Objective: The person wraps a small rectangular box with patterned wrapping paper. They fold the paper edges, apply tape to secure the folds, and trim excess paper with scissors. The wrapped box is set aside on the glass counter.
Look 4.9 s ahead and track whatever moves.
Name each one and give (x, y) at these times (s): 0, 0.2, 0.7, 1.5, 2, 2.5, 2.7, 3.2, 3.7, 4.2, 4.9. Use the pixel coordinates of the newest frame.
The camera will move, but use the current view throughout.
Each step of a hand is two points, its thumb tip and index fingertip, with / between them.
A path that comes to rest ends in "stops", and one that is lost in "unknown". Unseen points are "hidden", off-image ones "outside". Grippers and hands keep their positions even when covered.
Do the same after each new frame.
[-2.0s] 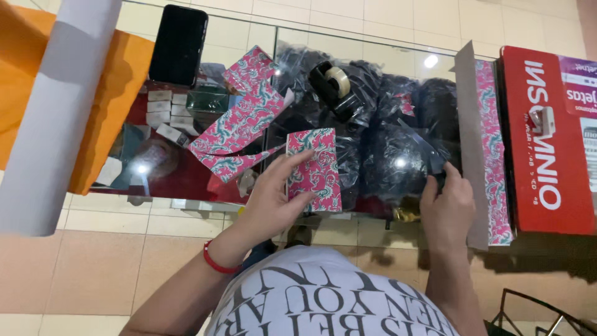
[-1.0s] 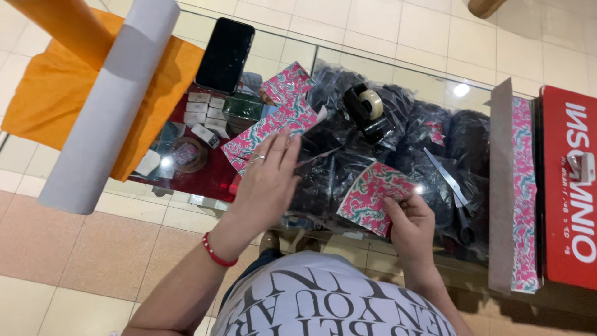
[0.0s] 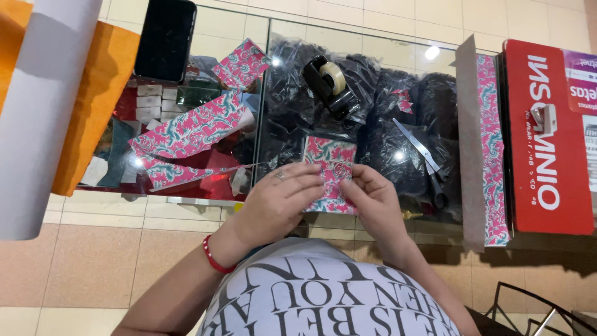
small pink patterned paper piece with white back: (330, 174) (325, 171) (326, 178) (324, 179) (330, 175) (338, 168) (338, 161) (336, 158) (336, 160) (339, 165) (327, 159)
black-handled scissors: (425, 159) (425, 159) (425, 159) (425, 159) (428, 166) (376, 188) (359, 189) (352, 185) (362, 179) (360, 188) (369, 197)
left hand: (313, 201)/(330, 188) (315, 182)/(320, 173) (316, 170)/(318, 156) (315, 168)/(318, 148) (322, 167)/(326, 155) (333, 161)/(331, 153) (333, 159)/(333, 153) (330, 152)/(327, 151) (328, 150)/(326, 149) (347, 176)/(335, 157) (330, 149)/(326, 138)
right hand: (337, 181)/(337, 168) (372, 175)/(370, 153) (345, 193)/(351, 168) (382, 182)/(386, 169) (423, 174)/(433, 162) (370, 204)/(385, 183) (349, 201)/(362, 186) (347, 204)/(371, 179) (362, 198)/(380, 181) (362, 206)/(369, 185) (376, 217)/(366, 190)

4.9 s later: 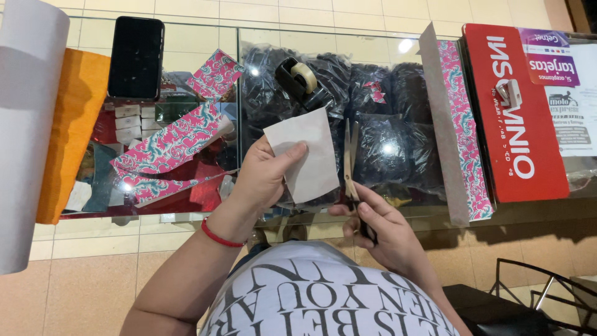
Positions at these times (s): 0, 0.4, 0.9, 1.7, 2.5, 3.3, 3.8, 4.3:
small pink patterned paper piece with white back: (306, 155) (299, 153) (308, 185) (307, 177) (312, 183) (322, 196) (319, 198) (319, 183)
black-handled scissors: (352, 187) (344, 187) (376, 182) (364, 206) (367, 253) (385, 190) (318, 159) (357, 173)
left hand: (307, 144)/(302, 135) (302, 142)/(300, 135) (295, 201)/(315, 201) (315, 194)/(312, 195) (319, 198)/(320, 196) (309, 195)/(318, 190) (306, 192)/(314, 189) (317, 194)/(304, 159)
right hand: (361, 205)/(349, 181) (355, 208)/(343, 185) (382, 204)/(371, 182) (376, 226)/(364, 205) (372, 281)/(365, 259) (370, 209)/(382, 175) (326, 194)/(327, 157) (345, 188)/(353, 155)

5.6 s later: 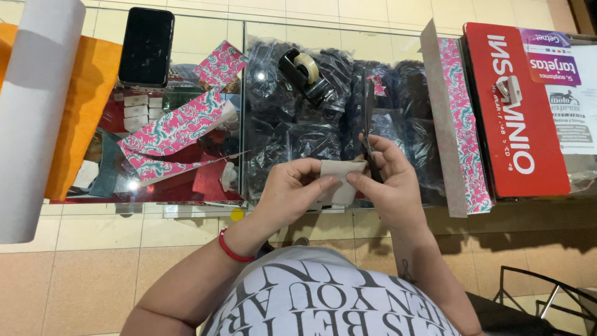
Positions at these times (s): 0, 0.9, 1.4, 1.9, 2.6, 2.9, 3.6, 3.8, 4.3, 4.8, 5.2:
small pink patterned paper piece with white back: (340, 181) (342, 184) (338, 192) (329, 184) (319, 196) (320, 189) (330, 178) (332, 179) (336, 188) (338, 202) (338, 201)
black-handled scissors: (368, 138) (373, 141) (365, 148) (353, 154) (343, 181) (339, 152) (377, 146) (385, 148) (370, 165) (365, 155) (369, 157)
left hand: (336, 178)/(337, 173) (338, 179)/(339, 177) (335, 180)/(336, 178) (321, 169)/(324, 170) (327, 185)/(325, 183) (322, 177)/(319, 175) (331, 185)/(324, 159) (331, 180)/(331, 168) (332, 185)/(336, 181) (335, 200)/(341, 197) (334, 194)/(339, 191)
right hand: (348, 176)/(365, 137) (351, 176)/(368, 140) (345, 185)/(361, 147) (340, 190)/(351, 155) (339, 200)/(339, 164) (344, 186)/(342, 155) (361, 175)/(365, 143) (364, 179)/(372, 148) (355, 185)/(367, 147) (351, 187)/(361, 146) (352, 187)/(362, 148)

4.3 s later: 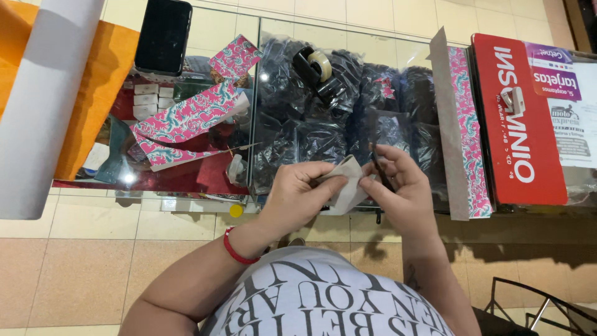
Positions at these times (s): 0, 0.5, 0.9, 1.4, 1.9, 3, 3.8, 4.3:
small pink patterned paper piece with white back: (345, 184) (347, 197) (347, 197) (346, 199) (341, 204) (338, 198) (311, 162) (293, 140)
black-handled scissors: (379, 163) (375, 153) (379, 156) (379, 156) (365, 158) (366, 178) (373, 153) (343, 179)
left hand: (343, 180)/(346, 177) (345, 194)/(351, 192) (343, 189)/(349, 186) (343, 188)/(346, 190) (350, 188)/(354, 184) (331, 194)/(342, 195) (309, 168)/(317, 152) (300, 146)/(298, 131)
right hand: (363, 182)/(377, 146) (360, 184)/(372, 145) (360, 184)/(372, 146) (361, 182)/(373, 147) (355, 188)/(365, 153) (357, 197)/(358, 160) (372, 180)/(366, 158) (355, 199)/(346, 179)

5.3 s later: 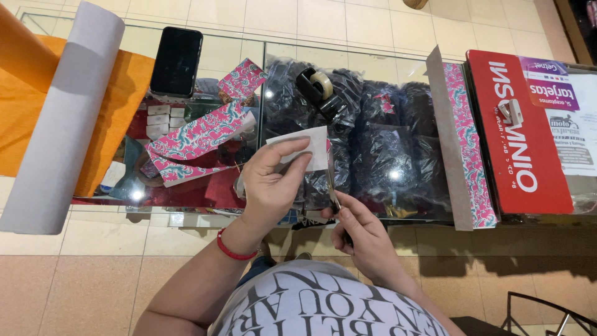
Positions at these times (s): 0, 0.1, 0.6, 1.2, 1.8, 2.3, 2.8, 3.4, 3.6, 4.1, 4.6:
small pink patterned paper piece with white back: (301, 150) (302, 150) (306, 146) (307, 145) (308, 149) (315, 157) (310, 161) (292, 175) (294, 176) (294, 169) (301, 172)
black-handled scissors: (333, 193) (333, 193) (335, 189) (336, 186) (338, 188) (339, 190) (370, 181) (417, 126) (408, 93) (406, 141) (410, 154)
left hand: (307, 154)/(306, 142) (307, 153)/(307, 142) (310, 151)/(311, 139) (313, 150)/(313, 138) (314, 154)/(313, 141) (321, 162)/(321, 149) (320, 168)/(318, 152) (299, 180)/(301, 169) (302, 184)/(303, 169) (304, 192)/(295, 155) (310, 196)/(303, 160)
right hand: (342, 210)/(330, 192) (344, 208)/(331, 192) (345, 204)/(334, 187) (344, 203)/(333, 191) (345, 204)/(336, 188) (346, 208)/(335, 197) (376, 203)/(368, 189) (422, 140)/(416, 132) (411, 105)/(407, 96) (413, 164)/(420, 153) (409, 172)/(425, 158)

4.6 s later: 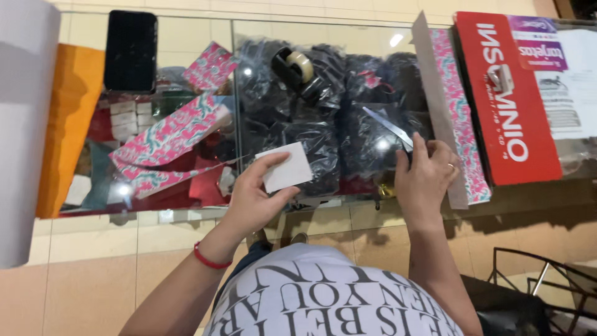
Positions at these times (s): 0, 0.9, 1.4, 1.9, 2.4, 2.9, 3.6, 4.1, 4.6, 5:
small pink patterned paper piece with white back: (285, 167) (289, 175) (304, 174) (309, 180) (307, 168) (306, 168) (315, 193) (294, 196) (290, 190) (286, 180)
left hand: (297, 192)/(285, 153) (296, 199)/(289, 152) (280, 168)/(277, 144) (294, 172)/(295, 166) (290, 164)/(281, 164) (285, 174)/(287, 174) (285, 175)/(293, 168) (277, 186)/(289, 178) (275, 191)/(286, 183) (279, 204)/(285, 193)
right hand: (399, 153)/(414, 138) (313, 163)/(307, 153) (324, 158)/(317, 159) (326, 156)/(319, 155) (323, 160)/(331, 147) (317, 162)/(312, 156) (324, 172)/(339, 136) (310, 173)/(298, 176) (306, 178)/(298, 182) (305, 178)/(298, 181)

